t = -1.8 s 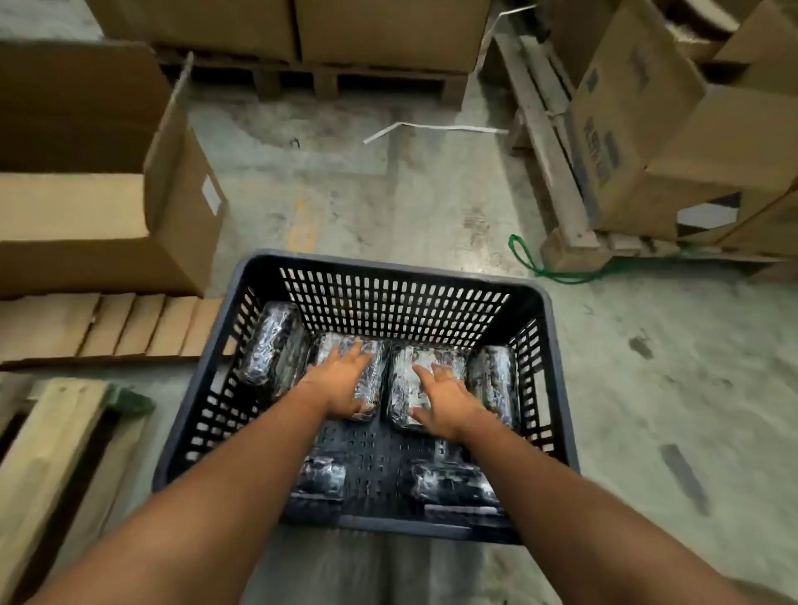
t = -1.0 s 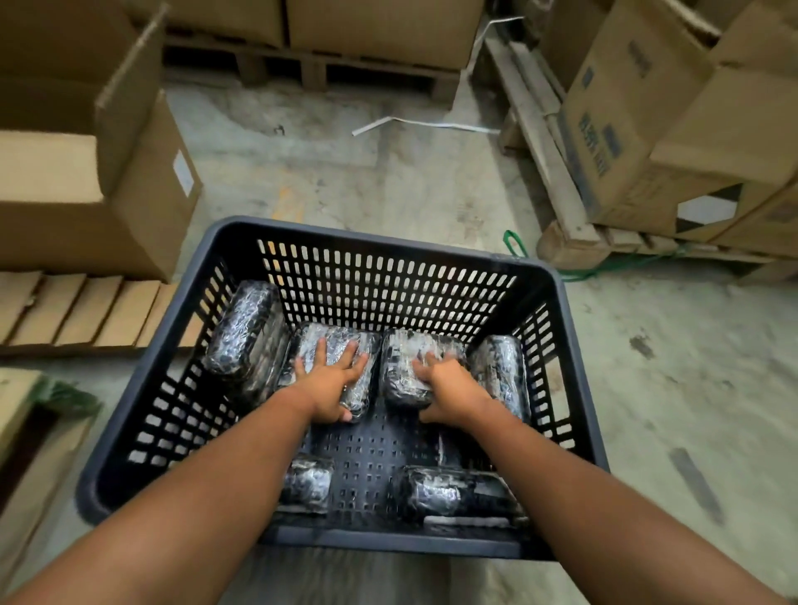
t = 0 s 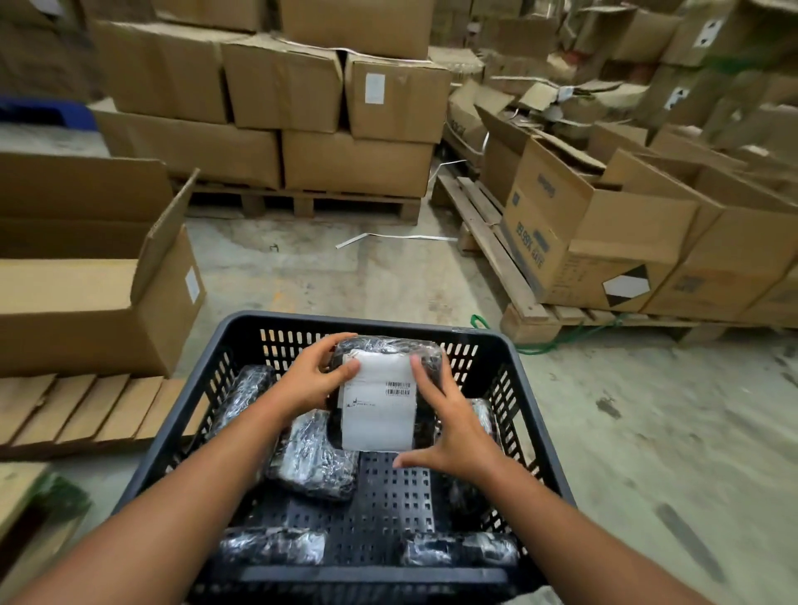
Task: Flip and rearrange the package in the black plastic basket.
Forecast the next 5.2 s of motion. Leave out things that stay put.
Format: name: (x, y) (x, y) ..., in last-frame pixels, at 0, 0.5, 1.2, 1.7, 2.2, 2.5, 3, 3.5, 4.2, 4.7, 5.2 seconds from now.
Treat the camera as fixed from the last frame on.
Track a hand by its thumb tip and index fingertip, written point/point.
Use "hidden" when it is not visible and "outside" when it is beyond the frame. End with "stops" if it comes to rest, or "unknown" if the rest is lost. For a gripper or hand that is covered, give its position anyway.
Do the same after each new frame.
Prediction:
black plastic-wrapped package with white label: (384, 393) (406, 427) (412, 425) (394, 433) (408, 461) stops
black plastic-wrapped package with white label: (480, 422) (480, 422) (480, 422) (461, 456) (445, 448) (459, 442) (448, 388) (411, 379) (411, 424) (412, 422) (412, 434)
left hand: (361, 361)/(359, 336) (393, 452)/(386, 359) (410, 496)/(388, 408) (396, 495)/(389, 415) (391, 496)/(394, 416) (410, 483)/(412, 419) (447, 425)/(445, 345) (383, 372)/(363, 307) (401, 482)/(388, 383) (399, 480)/(389, 388) (393, 480)/(396, 398)
right hand: (393, 467)/(413, 358) (404, 467)/(425, 371) (414, 486)/(418, 403) (443, 401)/(445, 384) (426, 437)/(439, 393) (444, 421)/(455, 383) (458, 339)/(473, 322) (412, 436)/(439, 333) (412, 475)/(442, 396) (416, 475)/(438, 400) (472, 579)/(440, 523)

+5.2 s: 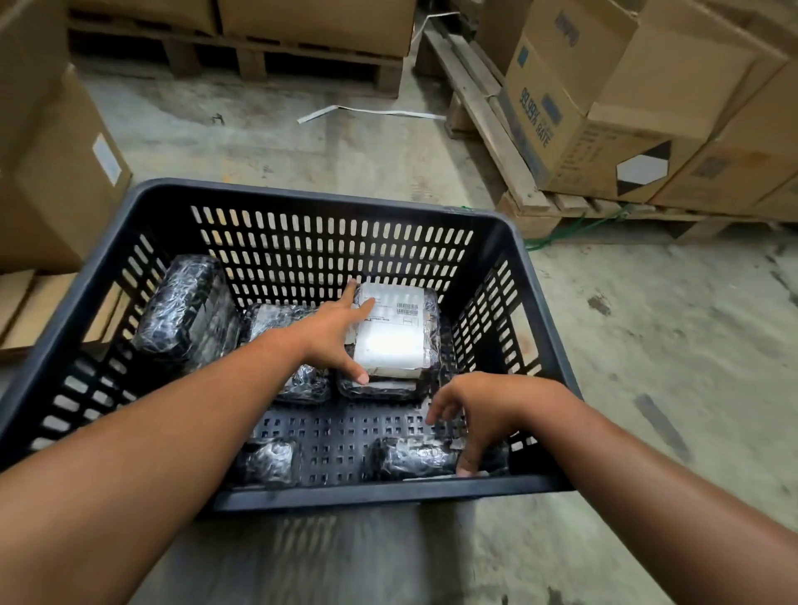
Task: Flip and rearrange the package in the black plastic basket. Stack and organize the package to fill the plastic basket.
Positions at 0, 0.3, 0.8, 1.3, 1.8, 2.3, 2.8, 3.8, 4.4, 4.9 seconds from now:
black plastic-wrapped package with white label: (395, 329) (412, 348) stops
black plastic-wrapped package with white label: (430, 458) (422, 417) (427, 421) (453, 260) (410, 257) (407, 299) (399, 303) (386, 309) stops
black plastic-wrapped package with white label: (287, 352) (287, 352) (287, 352) (287, 352) (287, 352) (287, 352) (287, 352) (287, 352) (274, 338) (267, 328)
black plastic-wrapped package with white label: (187, 314) (187, 314) (187, 314) (187, 314) (187, 314) (187, 314) (187, 314) (180, 343) (173, 332) (177, 334)
left hand: (371, 383)/(374, 294) (370, 384)/(373, 296) (353, 365)/(376, 312) (397, 271)/(392, 142) (382, 270)/(355, 177) (400, 355)/(373, 246) (384, 351)/(364, 261) (223, 339)/(227, 253) (186, 353)/(211, 272) (192, 353)/(208, 271)
right hand: (459, 480)/(425, 425) (452, 428)/(420, 361) (453, 408)/(423, 353) (487, 248)/(463, 172) (416, 349)/(456, 196) (417, 364)/(442, 253) (409, 357)/(434, 263) (261, 355)/(252, 283) (307, 374)/(251, 326) (287, 361)/(227, 329)

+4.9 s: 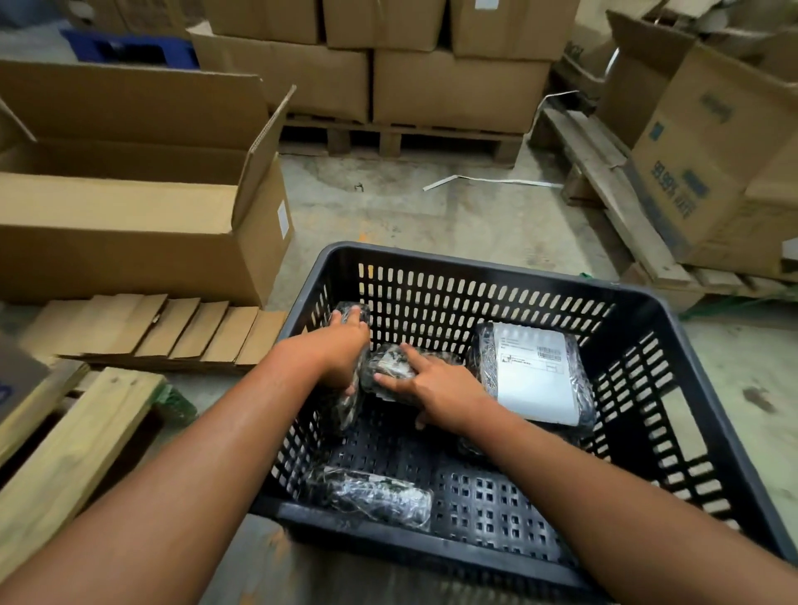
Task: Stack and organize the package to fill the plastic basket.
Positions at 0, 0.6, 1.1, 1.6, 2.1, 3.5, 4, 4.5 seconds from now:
black plastic-wrapped package with white label: (405, 374) (428, 359) (423, 368) (429, 366) (423, 384) (441, 418) stops
black plastic-wrapped package with white label: (345, 371) (342, 392) (342, 392) (342, 392) (342, 392) (342, 356) (357, 352) (376, 375)
left hand: (345, 387)/(364, 317) (400, 335)/(415, 271) (397, 327)/(405, 302) (404, 424)/(395, 297) (394, 432)/(391, 353) (320, 334)/(320, 254) stops
right hand: (417, 408)/(372, 370) (440, 342)/(432, 284) (433, 440)/(442, 303) (439, 431)/(439, 314) (426, 430)/(440, 364) (322, 395)/(349, 315) (331, 383)/(344, 326) (383, 360)/(385, 321)

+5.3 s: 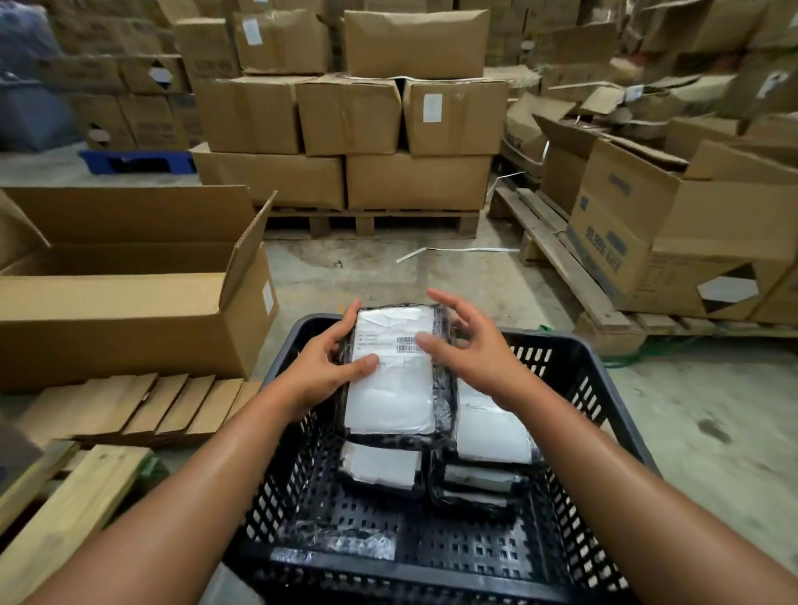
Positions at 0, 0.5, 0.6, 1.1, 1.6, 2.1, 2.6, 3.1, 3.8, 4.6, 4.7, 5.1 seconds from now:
black plastic-wrapped package with white label: (394, 372) (382, 401) (382, 407) (383, 417) (389, 418) (383, 424) (386, 444) stops
black plastic-wrapped package with white label: (339, 540) (339, 540) (339, 540) (339, 540) (339, 540) (339, 540) (339, 541) (357, 517) (387, 384) (387, 390) (387, 390) (385, 405)
left hand: (379, 362)/(362, 302) (387, 457)/(348, 347) (384, 469)/(349, 350) (364, 468)/(359, 373) (366, 481)/(365, 393) (358, 475)/(364, 392) (287, 555)/(331, 518) (323, 517)/(356, 463) (349, 344)/(359, 311) (380, 459)/(353, 351) (379, 457)/(350, 352) (370, 463)/(353, 370)
right hand: (416, 334)/(427, 292) (395, 468)/(403, 351) (398, 471)/(400, 355) (390, 470)/(405, 395) (415, 485)/(404, 413) (401, 456)/(398, 403) (378, 555)/(360, 507) (393, 511)/(377, 459) (406, 451)/(417, 325) (397, 445)/(416, 342) (395, 445)/(413, 343) (395, 461)/(412, 367)

